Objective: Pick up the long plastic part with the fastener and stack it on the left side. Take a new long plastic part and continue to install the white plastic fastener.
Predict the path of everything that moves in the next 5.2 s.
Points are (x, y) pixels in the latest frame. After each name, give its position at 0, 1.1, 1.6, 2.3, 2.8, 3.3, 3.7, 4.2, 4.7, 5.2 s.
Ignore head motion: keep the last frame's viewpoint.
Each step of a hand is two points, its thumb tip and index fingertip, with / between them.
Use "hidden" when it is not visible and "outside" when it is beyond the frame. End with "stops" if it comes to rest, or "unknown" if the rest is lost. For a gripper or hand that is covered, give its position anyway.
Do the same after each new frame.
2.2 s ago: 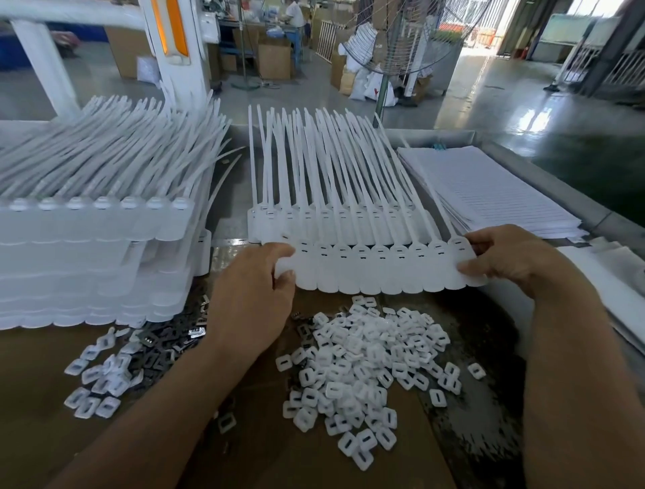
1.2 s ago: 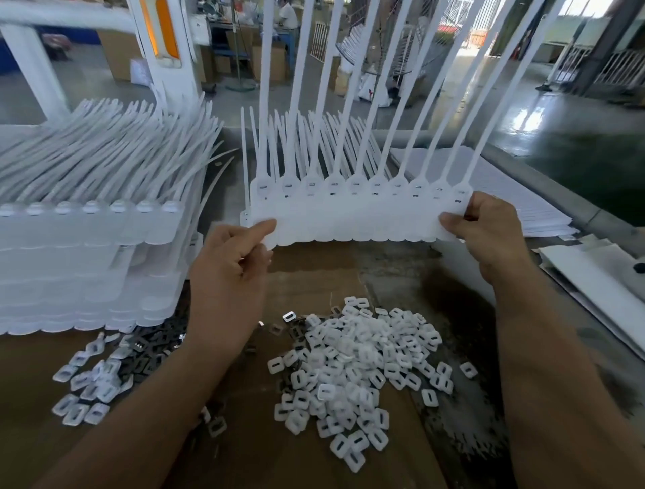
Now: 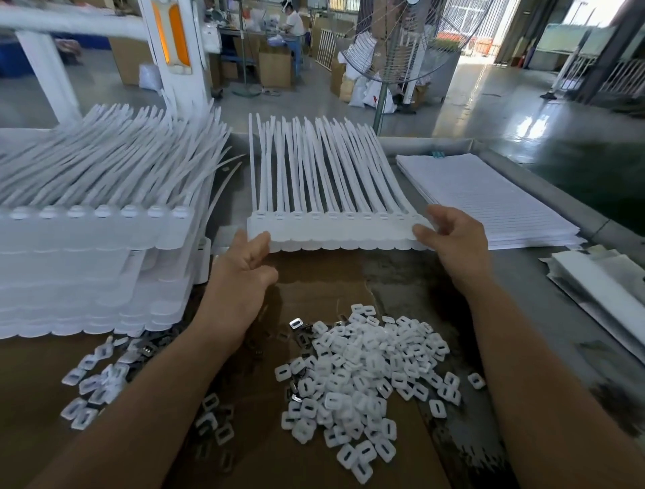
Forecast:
white plastic seal strip with long tails: (338, 214) (324, 207) stops
white plastic seal strip with long tails: (101, 209) (101, 209) (57, 204) (150, 47) (305, 114) (323, 217) (336, 248) (353, 254) (353, 250) (354, 258)
left hand: (270, 270)/(267, 225) (297, 283)/(315, 276) unknown
right hand: (414, 224)/(424, 204) (329, 221)/(323, 219) (158, 259)/(167, 199) (294, 160)/(284, 148) (311, 242)/(302, 232) (408, 202)/(396, 216) (436, 257)/(439, 245) (442, 264)/(446, 255) (443, 248)/(451, 229) (439, 267)/(446, 252)

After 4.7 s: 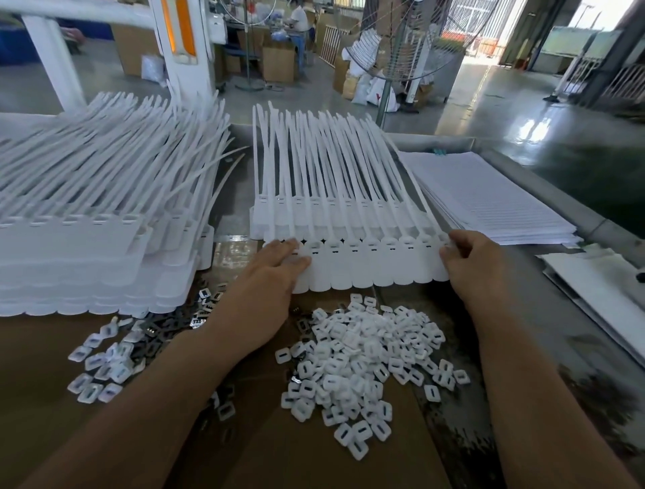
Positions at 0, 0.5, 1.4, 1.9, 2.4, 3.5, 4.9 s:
small metal insert: hidden hidden hidden (315, 271) (302, 245) (275, 261) hidden
left hand: (290, 269)/(312, 240) (287, 280)/(321, 271) (288, 271)/(315, 244) (286, 280)/(321, 260) (298, 293)/(317, 284) (304, 297)/(320, 286) (281, 287)/(307, 298)
right hand: (444, 243)/(452, 225) (439, 263)/(447, 248) (286, 300)/(272, 297) (313, 273)/(309, 270) (300, 248)/(297, 244) (281, 261)/(274, 262) (300, 309)/(300, 305)

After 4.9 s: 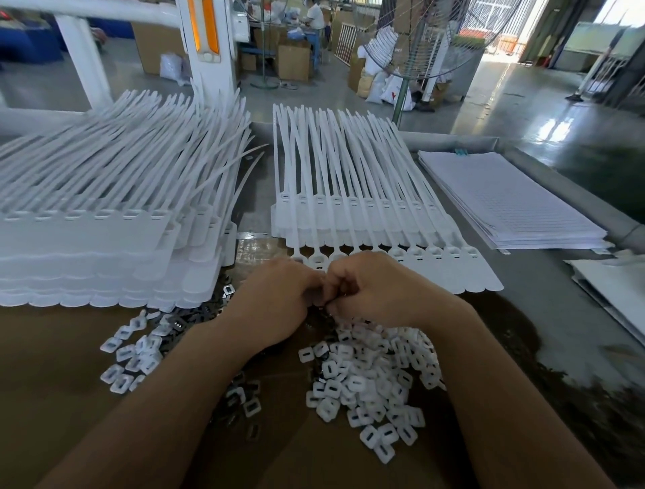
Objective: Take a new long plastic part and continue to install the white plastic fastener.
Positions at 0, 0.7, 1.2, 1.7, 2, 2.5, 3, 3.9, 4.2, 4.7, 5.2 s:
left hand: (303, 284)/(329, 297) (314, 288)/(332, 279) (318, 289)/(332, 285) (315, 289)/(339, 280) (301, 272)/(330, 263) (308, 276)/(330, 275) (300, 271)/(328, 264) (303, 276)/(332, 265) (304, 276)/(332, 266) (302, 275)/(333, 263) (295, 270)/(331, 258)
right hand: (323, 307)/(324, 303) (320, 250)/(313, 246) (324, 260)/(311, 264) (319, 255)/(318, 253) (328, 278)/(327, 272) (316, 299)/(308, 294) (346, 249)/(349, 246) (339, 251)/(337, 244) (338, 254)/(337, 248) (339, 246)/(337, 245) (341, 260)/(337, 256)

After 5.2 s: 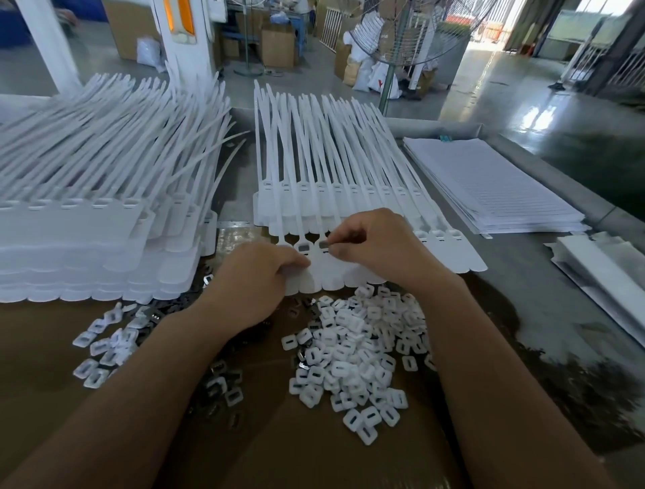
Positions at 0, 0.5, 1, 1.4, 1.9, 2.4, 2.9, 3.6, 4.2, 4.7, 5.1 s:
small metal insert: hidden hidden hidden (349, 230) (344, 242) (344, 243) hidden hidden (346, 243) stops
left hand: (277, 259)/(313, 246) (277, 262)/(312, 230) (271, 264)/(312, 234) (270, 265)/(311, 237) (273, 267)/(312, 237) (275, 268)/(314, 237) (288, 260)/(313, 232) (279, 264)/(319, 241) stops
right hand: (323, 247)/(320, 244) (297, 303)/(289, 293) (313, 255)/(312, 261) (353, 225)/(343, 223) (347, 235)/(339, 237) (347, 238)/(337, 234) (307, 289)/(298, 285) (308, 271)/(309, 274) (371, 227)/(363, 219) (369, 238)/(359, 238) (364, 236)/(360, 232)

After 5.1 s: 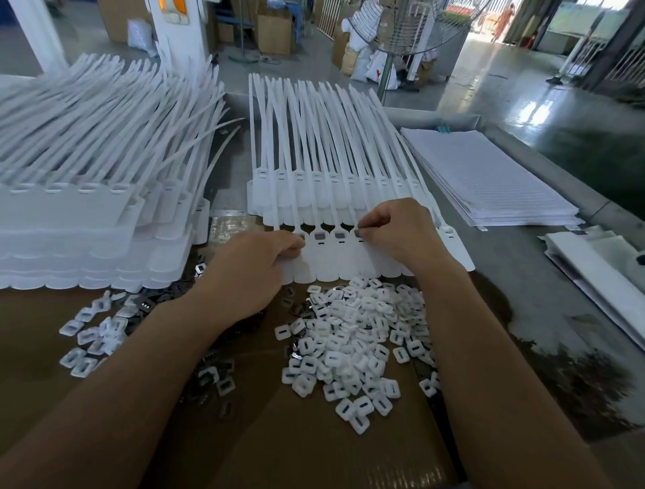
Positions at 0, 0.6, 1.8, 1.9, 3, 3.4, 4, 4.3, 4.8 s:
small metal insert: hidden hidden hidden hidden (383, 220) (379, 231) stops
left hand: (266, 255)/(307, 230) (262, 254)/(305, 230) (281, 243)/(309, 222) (283, 242)/(309, 222) (264, 254)/(306, 228) stops
right hand: (358, 228)/(354, 223) (381, 223)/(357, 221) (288, 288)/(268, 278) (288, 290)/(270, 280) (382, 217)/(374, 213) (378, 224)/(372, 219) (375, 227)/(373, 221) (376, 226)/(372, 224) (382, 231)/(371, 229)

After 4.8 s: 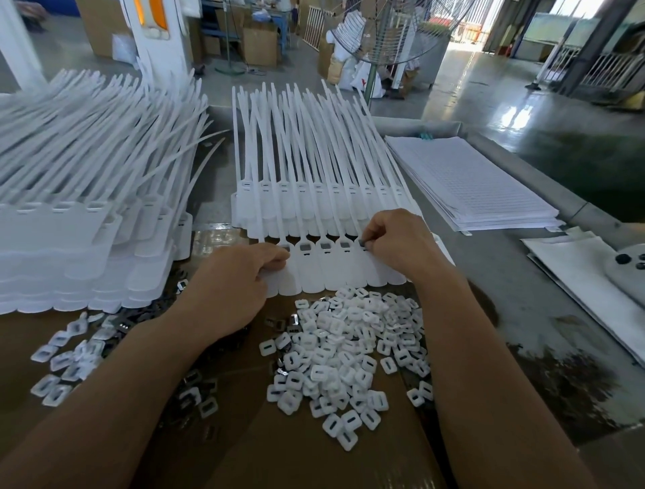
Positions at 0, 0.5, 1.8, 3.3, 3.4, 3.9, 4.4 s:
left hand: (247, 272)/(289, 237) (246, 273)/(288, 237) (260, 271)/(291, 241) (254, 267)/(290, 236) (253, 269)/(291, 236) (262, 264)/(293, 236) (262, 263)/(292, 237)
right hand: (369, 241)/(358, 239) (370, 238)/(354, 235) (271, 324)/(268, 317) (380, 237)/(381, 234) (381, 237)/(381, 233) (291, 280)/(284, 277) (259, 315)/(260, 301)

